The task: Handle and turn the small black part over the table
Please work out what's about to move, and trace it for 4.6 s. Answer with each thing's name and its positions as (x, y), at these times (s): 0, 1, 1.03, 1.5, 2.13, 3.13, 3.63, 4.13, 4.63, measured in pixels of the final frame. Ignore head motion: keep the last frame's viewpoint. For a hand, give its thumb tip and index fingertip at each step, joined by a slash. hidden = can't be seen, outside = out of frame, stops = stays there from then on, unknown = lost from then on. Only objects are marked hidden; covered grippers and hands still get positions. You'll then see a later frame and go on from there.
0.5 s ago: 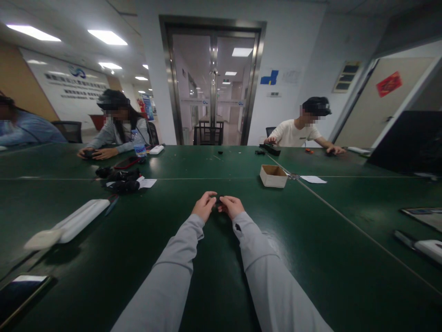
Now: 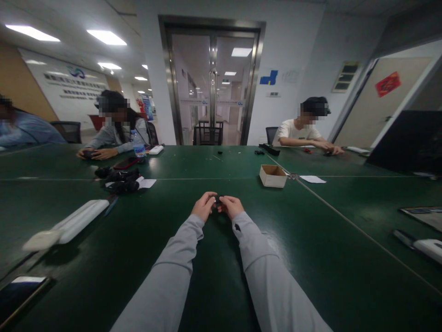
small black part: (217, 202) (217, 203) (217, 203) (218, 200) (151, 227) (214, 215) (237, 210) (215, 202) (216, 202)
left hand: (214, 198)/(217, 196) (213, 198)/(218, 197) (213, 199)/(218, 197) (216, 197)/(216, 194) (160, 229)/(159, 230) unknown
right hand: (217, 198)/(219, 201) (217, 198)/(219, 201) (217, 198)/(219, 201) (218, 197)/(222, 199) (261, 252)/(253, 240) unknown

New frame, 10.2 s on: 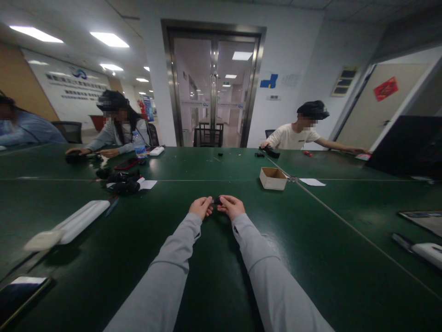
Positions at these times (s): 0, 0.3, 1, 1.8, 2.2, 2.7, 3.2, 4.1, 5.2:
left hand: (214, 196)/(213, 202) (213, 199)/(211, 194) stops

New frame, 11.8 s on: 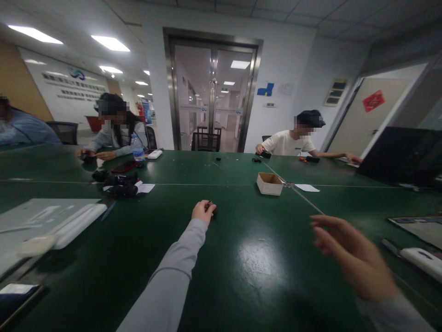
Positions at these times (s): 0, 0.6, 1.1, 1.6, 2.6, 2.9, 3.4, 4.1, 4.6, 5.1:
right hand: (293, 226)/(289, 219) (213, 201)/(216, 203) stops

